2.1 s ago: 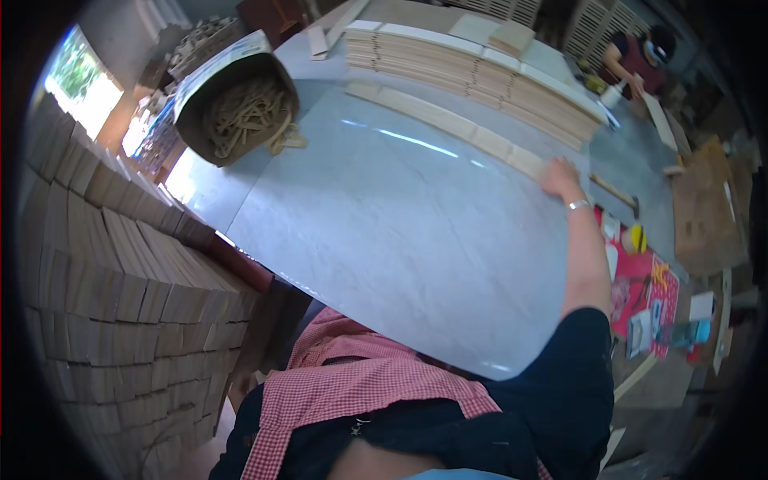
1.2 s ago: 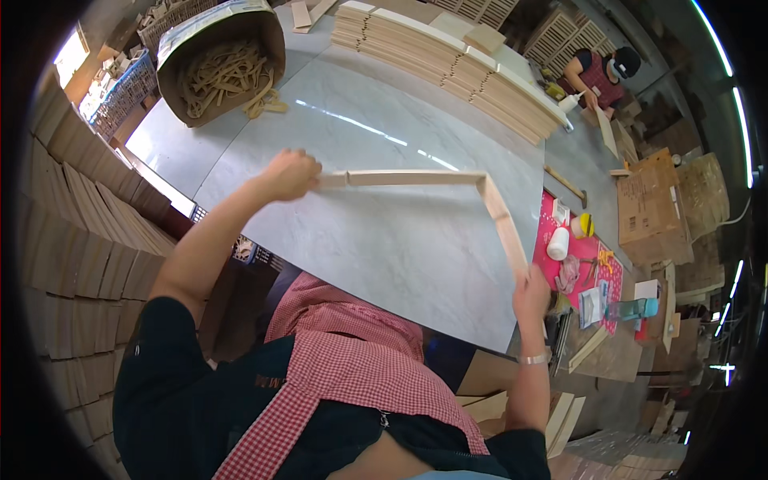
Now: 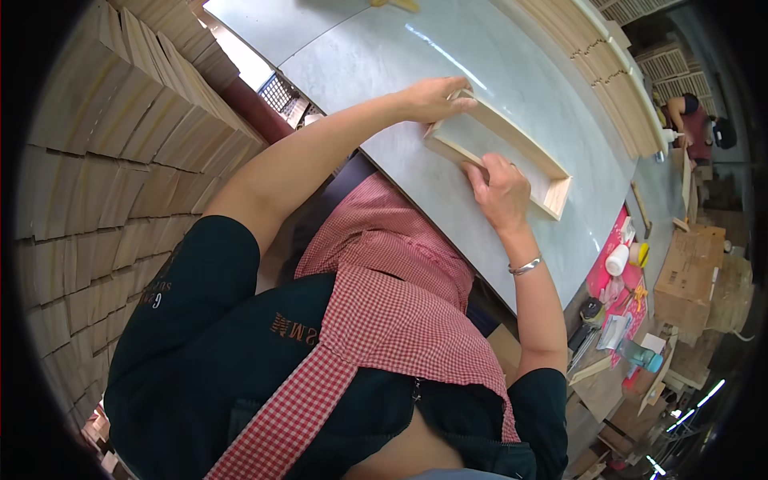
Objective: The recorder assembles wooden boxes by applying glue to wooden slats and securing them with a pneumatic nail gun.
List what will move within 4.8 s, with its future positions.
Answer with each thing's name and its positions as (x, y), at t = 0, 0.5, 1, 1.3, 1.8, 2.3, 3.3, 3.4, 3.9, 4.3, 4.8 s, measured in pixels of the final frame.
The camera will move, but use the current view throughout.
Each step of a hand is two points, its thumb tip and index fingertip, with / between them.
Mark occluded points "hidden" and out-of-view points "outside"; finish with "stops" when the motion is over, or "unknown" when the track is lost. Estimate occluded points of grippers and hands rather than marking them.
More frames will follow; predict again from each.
folding wooden box frame: (504, 150) (500, 152) (503, 134) (505, 123) (470, 110) (486, 124) (507, 151) (507, 151) (510, 156) (522, 157) (527, 156)
tan rubber band: hidden hidden hidden outside outside (483, 59) (486, 151) (499, 196) (492, 181) (498, 178) (501, 173)
left hand: (464, 110)/(462, 95) (465, 119)/(460, 94) (435, 153)/(458, 97) (436, 161)/(454, 106) (440, 164)/(459, 110) (429, 156)/(451, 95) (429, 152)/(451, 97) (423, 149)/(444, 95) (418, 153)/(444, 97) (444, 123)/(444, 113) (437, 112)/(440, 110)
right hand: (470, 168)/(483, 171) (470, 168)/(484, 172) (446, 162)/(437, 136) (447, 136)/(442, 112) outside (489, 70)/(492, 76) (469, 205)/(470, 206) (538, 239)/(541, 229) (547, 219)/(561, 190) (543, 232)/(561, 208) (547, 225)/(564, 214)

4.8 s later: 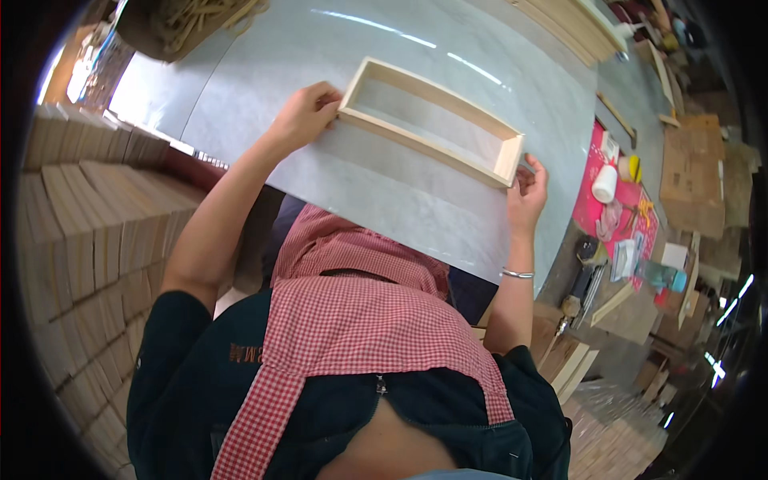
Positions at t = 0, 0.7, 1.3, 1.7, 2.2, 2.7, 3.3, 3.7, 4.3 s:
folding wooden box frame: (432, 122) (442, 128) (428, 142) stops
tan rubber band: (420, 146) (439, 155) hidden hidden hidden hidden hidden hidden hidden
white glue bottle with red nozzle: (605, 182) (605, 182) (608, 178) (619, 180) (446, 170) (410, 154) (427, 117) (464, 138) (534, 195)
left hand: (337, 108)/(342, 102) (340, 104)/(336, 112) (291, 111)/(299, 127) (377, 194)/(361, 194) (421, 221)/(429, 183) (418, 224)/(425, 188) (418, 226)/(425, 188) (417, 224)/(424, 188) (411, 221)/(416, 187)
right hand: (509, 175)/(525, 156) (522, 177)/(512, 177) (601, 175)/(615, 183) (615, 175)/(621, 187) (463, 175)/(482, 157) (413, 164)/(448, 133) (423, 124)/(464, 102) (458, 144)/(499, 129) (532, 196)/(561, 193)

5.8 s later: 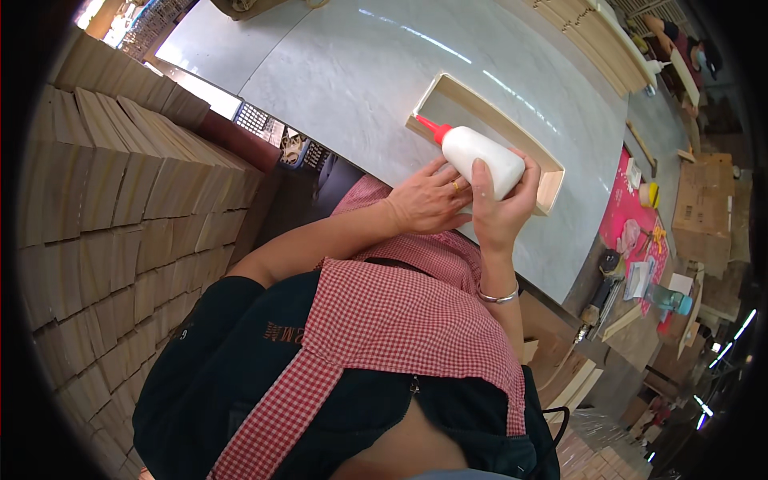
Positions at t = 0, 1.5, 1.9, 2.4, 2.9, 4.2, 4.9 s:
white glue bottle with red nozzle: (480, 158) (612, 239) (631, 202) stops
wide wooden panel: hidden hidden hidden (516, 399) (503, 424) (470, 129) (494, 148)
left hand: (465, 216)/(471, 190) (448, 211)/(459, 181) (441, 200)/(453, 173) (435, 183)/(443, 160) (433, 185)/(450, 167) (408, 117)/(406, 110) (400, 119)/(396, 111)
right hand: (476, 164)/(507, 152) (603, 242)/(614, 252) (620, 195)/(624, 207) (514, 397)/(504, 406) (493, 405)/(479, 413) (512, 188)/(520, 151) (542, 222)/(543, 221)

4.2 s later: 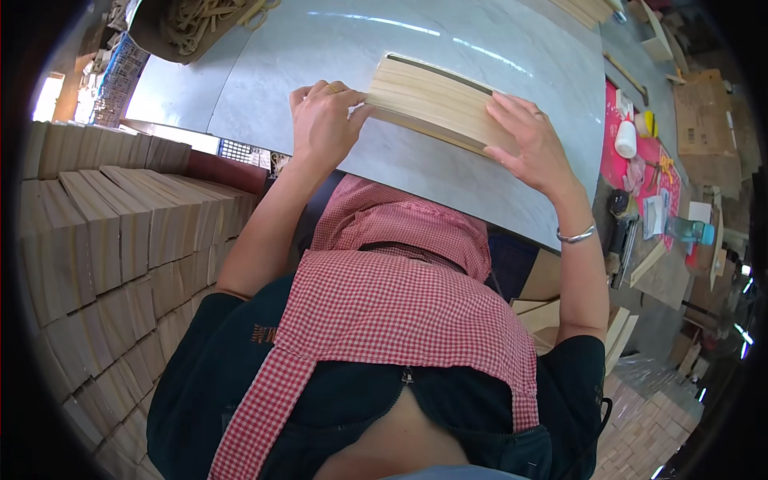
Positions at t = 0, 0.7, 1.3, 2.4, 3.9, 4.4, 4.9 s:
wide wooden panel: (432, 101) (463, 113) (456, 118) stops
narrow wooden slat: hidden hidden (661, 260) (557, 87) (465, 81) (470, 85) (468, 88)
left hand: (367, 106)/(364, 100) (361, 110)/(356, 103) (296, 113)/(293, 112) (393, 43)/(377, 39) (386, 51)/(386, 51) (387, 60)/(386, 61) (366, 68)/(369, 68)
right hand: (494, 149)/(492, 109) (535, 177)/(536, 176) (614, 192)/(621, 186) (605, 172)/(600, 167) (544, 114)/(545, 112) (544, 122)/(545, 125) (544, 145)/(542, 136)

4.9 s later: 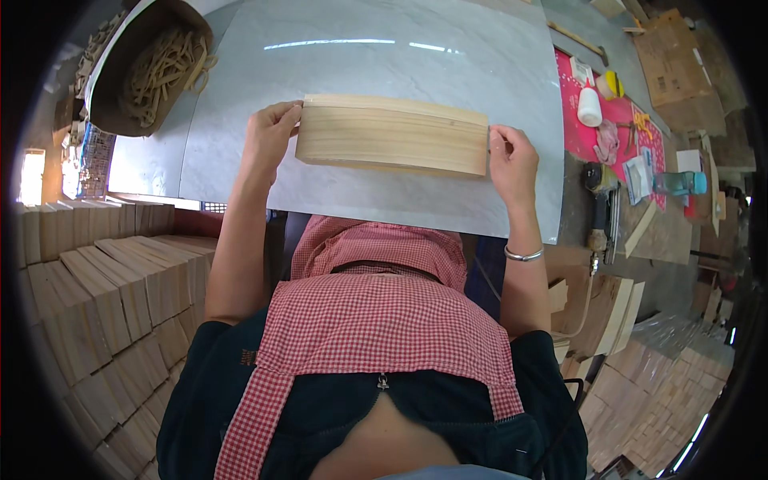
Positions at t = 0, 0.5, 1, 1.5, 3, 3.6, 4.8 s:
wide wooden panel: (392, 138) (390, 137) (380, 133) (383, 132) (375, 134) stops
left hand: (299, 110)/(305, 108) (296, 113)/(287, 101) (443, 170)/(443, 137) (443, 173)/(442, 141) (454, 171)/(463, 125) (452, 171)/(468, 122) (465, 161)/(461, 127)
right hand: (495, 138)/(492, 130) (483, 142)/(483, 135) (535, 171)/(538, 177) (475, 182)/(480, 183) (471, 144)/(475, 132) unknown

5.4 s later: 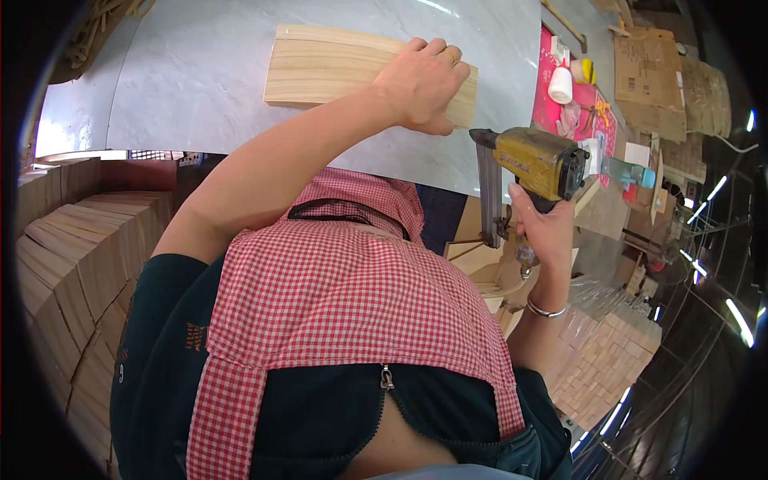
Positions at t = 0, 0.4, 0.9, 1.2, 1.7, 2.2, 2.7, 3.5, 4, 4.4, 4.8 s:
wide wooden panel: (350, 74) (351, 75) (349, 76) (349, 77) (351, 81) (351, 83) (351, 83) (404, 76) (402, 74) (381, 66) (376, 61)
narrow wooden slat: (362, 38) (363, 42) (363, 42) (363, 43) (364, 45) (365, 48) (365, 49) (414, 40) (413, 40) (388, 37) (383, 36)
yellow pneumatic nail gun: (534, 168) (533, 160) (537, 134) (538, 132) (538, 128) (542, 107) (537, 84) (513, 127) (504, 127) (450, 121) (389, 115)
left hand: (442, 116)/(449, 75) (443, 117)/(449, 75) (444, 117)/(447, 78) (443, 117)/(446, 79) (444, 119)/(448, 82) (443, 122)/(447, 83) (446, 117)/(451, 79) (342, 92)/(347, 52) (345, 95)/(348, 52) (313, 103)/(310, 52) (323, 101)/(317, 51)
right hand: (514, 187)/(520, 191) (511, 179)/(515, 185) (514, 156)/(516, 169) (516, 155)/(518, 168) (517, 153)/(519, 164) (527, 136)/(530, 146) (525, 108)/(528, 125) (497, 157)/(505, 163) (486, 158)/(493, 165) (447, 160)/(458, 155) (392, 156)/(412, 146)

